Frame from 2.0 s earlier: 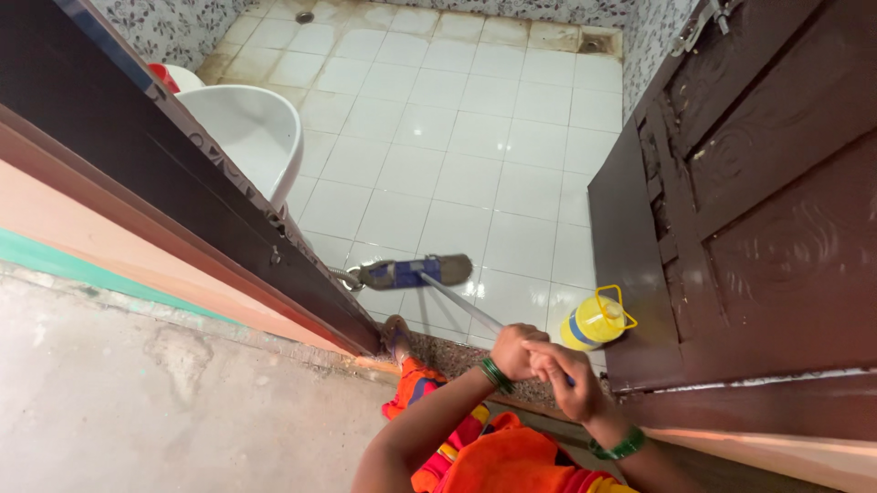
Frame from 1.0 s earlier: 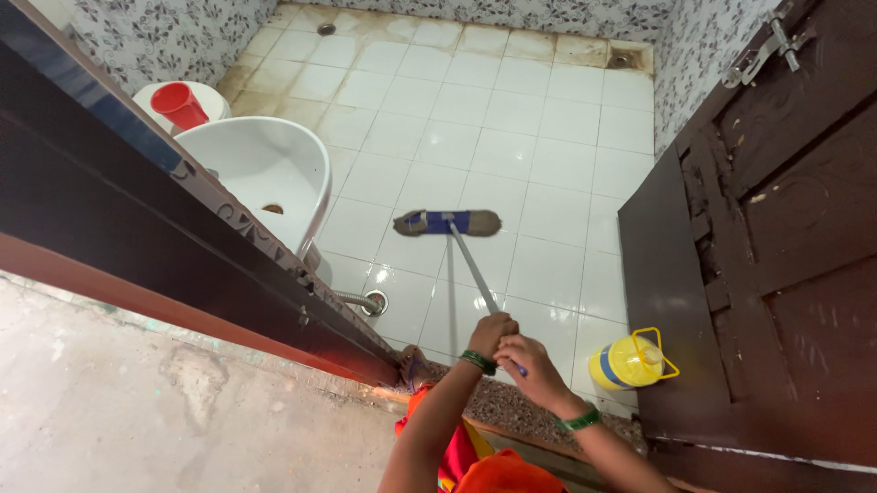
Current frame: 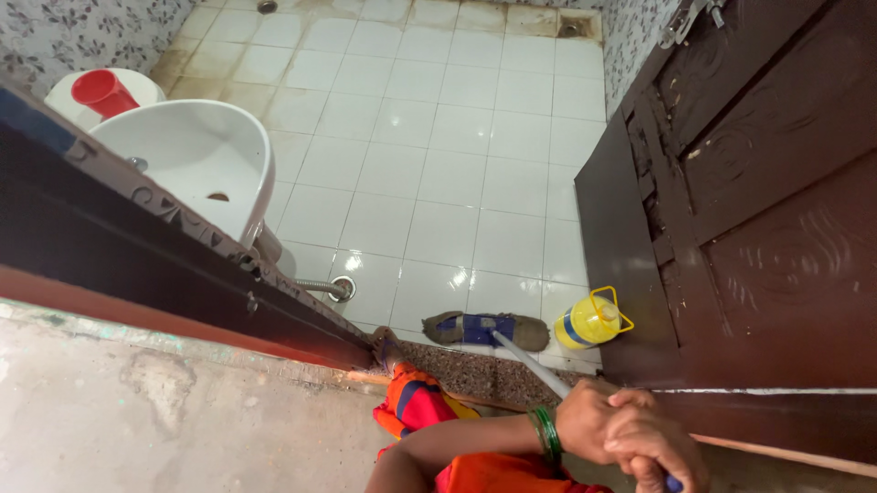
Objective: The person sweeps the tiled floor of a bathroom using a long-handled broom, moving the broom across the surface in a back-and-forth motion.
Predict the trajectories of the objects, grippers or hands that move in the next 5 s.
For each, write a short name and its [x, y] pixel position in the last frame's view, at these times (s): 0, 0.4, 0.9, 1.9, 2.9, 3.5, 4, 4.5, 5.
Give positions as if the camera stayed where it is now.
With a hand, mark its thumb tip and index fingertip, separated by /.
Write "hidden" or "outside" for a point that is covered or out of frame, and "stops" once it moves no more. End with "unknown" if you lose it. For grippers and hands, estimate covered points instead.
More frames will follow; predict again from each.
long-handled blue flat mop: [496, 334] [489, 259] [498, 200] [476, 254] [472, 274] [461, 272] [440, 175] [456, 238] [504, 293]
left hand: [641, 455]/[640, 424] [574, 377]/[578, 363] [531, 330]/[530, 328] [578, 388]/[583, 362] [573, 398]/[571, 382] [563, 394]/[559, 370] [475, 306]/[474, 303] [532, 366]/[527, 348] [614, 395]/[602, 380]
right hand: [644, 462]/[617, 443] [538, 386]/[532, 383] [498, 351]/[496, 344] [575, 394]/[565, 386] [567, 430]/[556, 406] [547, 403]/[537, 391] [450, 333]/[452, 329] [518, 391]/[512, 367] [646, 401]/[624, 392]

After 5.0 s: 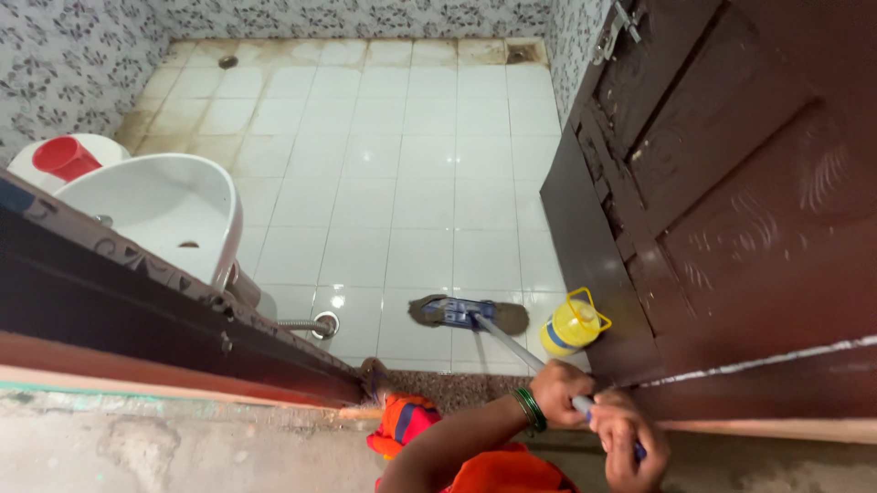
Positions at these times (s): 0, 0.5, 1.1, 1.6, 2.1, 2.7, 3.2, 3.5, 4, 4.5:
long-handled blue flat mop: [478, 318] [467, 217] [337, 210] [362, 304] [410, 351] [347, 214] [356, 237] [381, 314] [383, 289] [362, 197]
left hand: [596, 409]/[583, 395] [513, 331]/[515, 322] [431, 283]/[423, 284] [485, 389]/[478, 371] [535, 439]/[538, 417] [432, 299]/[429, 294] [452, 347]/[449, 332] [451, 379]/[467, 377] [458, 362]/[463, 368] [421, 286]/[425, 293]
right hand: [621, 413]/[600, 406] [508, 333]/[505, 332] [417, 299]/[413, 301] [474, 418]/[461, 414] [550, 483]/[530, 446] [415, 312]/[417, 302] [432, 374]/[441, 360] [462, 417]/[472, 412] [438, 400]/[450, 405] [400, 334]/[407, 329]

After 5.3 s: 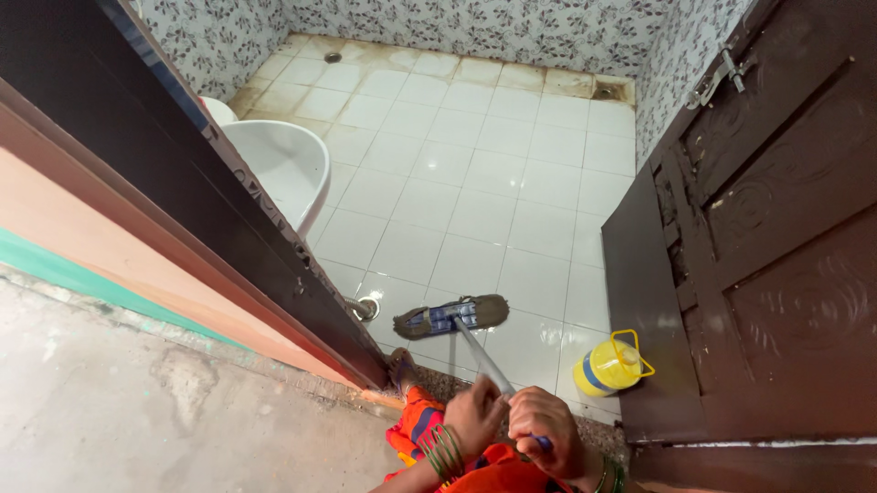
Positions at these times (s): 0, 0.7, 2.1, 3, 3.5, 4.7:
long-handled blue flat mop: [458, 322] [432, 225] [455, 303] [436, 210] [472, 315] [448, 214]
left hand: [500, 399]/[497, 398] [496, 329]/[493, 325] [543, 435]/[535, 417] [490, 342]/[490, 336] [566, 414]/[550, 412] [496, 338]/[495, 336]
right hand: [522, 445]/[520, 434] [478, 333]/[482, 335] [528, 449]/[527, 438] [471, 360]/[469, 357] [551, 419]/[543, 410] [471, 354]/[474, 356]

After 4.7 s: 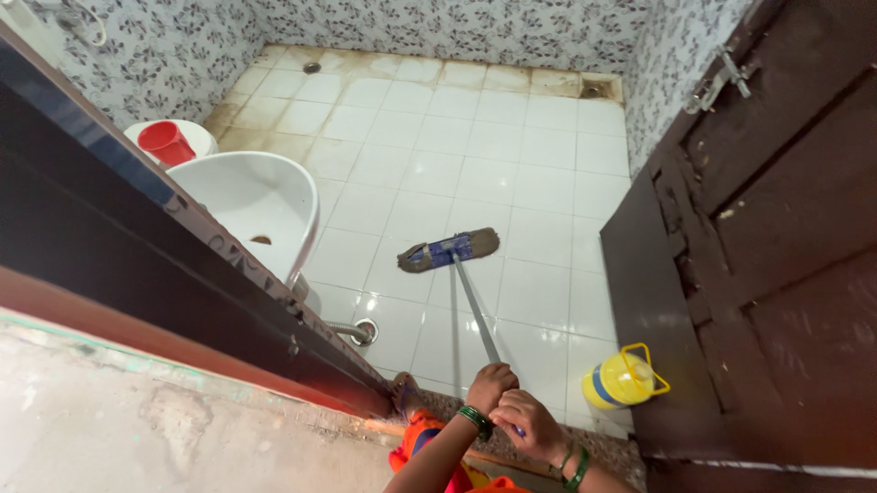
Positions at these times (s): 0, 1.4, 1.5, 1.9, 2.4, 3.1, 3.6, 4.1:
long-handled blue flat mop: [455, 256] [518, 243] [519, 238] [534, 289] [574, 389] [550, 240] [556, 295] [517, 401]
left hand: [516, 386]/[515, 383] [536, 356]/[535, 353] [535, 358]/[535, 354] [577, 423]/[573, 417] outside/[651, 492] [575, 354]/[573, 355] [587, 439]/[578, 436] outside
right hand: [493, 418]/[496, 418] [509, 383]/[516, 385] [511, 391]/[515, 386] [561, 456]/[560, 445] outside [552, 376]/[560, 381] [572, 488]/[574, 485] outside

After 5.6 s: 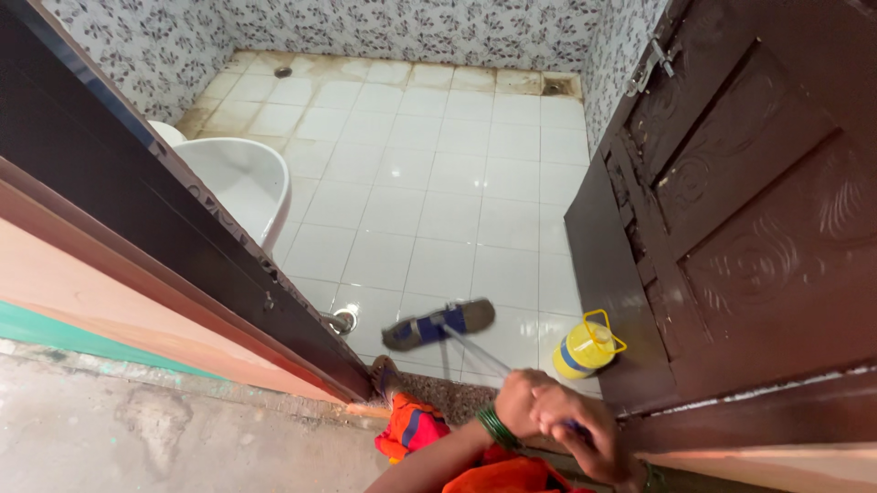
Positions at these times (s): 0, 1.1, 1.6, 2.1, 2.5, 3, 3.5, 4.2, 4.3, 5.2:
long-handled blue flat mop: [447, 329] [428, 237] [469, 320] [477, 301] [470, 238] [480, 273] [535, 348] [535, 233] [519, 226] [389, 252]
left hand: [571, 404]/[556, 404] [478, 362]/[478, 358] [590, 422]/[566, 407] [560, 402]/[563, 382] [508, 345]/[504, 345] [516, 372]/[513, 364] [629, 418]/[610, 403] [544, 345]/[538, 339] [528, 339]/[519, 334] [476, 342]/[462, 340]
right hand: [556, 428]/[548, 421] [459, 391]/[466, 384] [566, 432]/[565, 419] [540, 399]/[542, 397] [479, 362]/[483, 359] [494, 396]/[492, 380] [646, 401]/[637, 399] [525, 350]/[524, 350] [504, 345]/[503, 346] [463, 361]/[453, 352]

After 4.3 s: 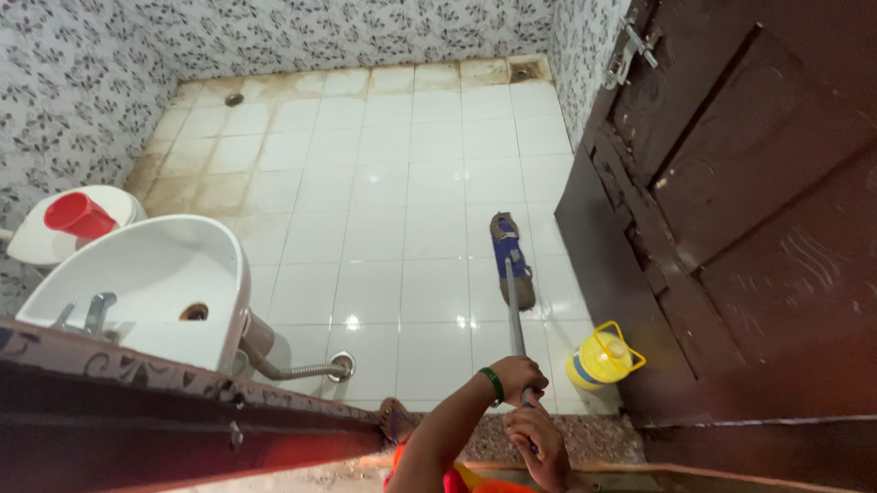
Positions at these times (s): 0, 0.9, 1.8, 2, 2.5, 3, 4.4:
long-handled blue flat mop: [511, 273] [367, 333] [465, 475] [431, 437] [396, 322] [420, 379] [410, 297]
left hand: [538, 397]/[527, 392] [481, 417]/[465, 416] outside [541, 489]/[524, 470] [462, 397]/[449, 399] [529, 485]/[520, 459] [491, 460]/[491, 440]
right hand: [515, 427]/[513, 425] [471, 468]/[458, 460] outside outside [435, 466]/[446, 468] outside outside/[484, 483]

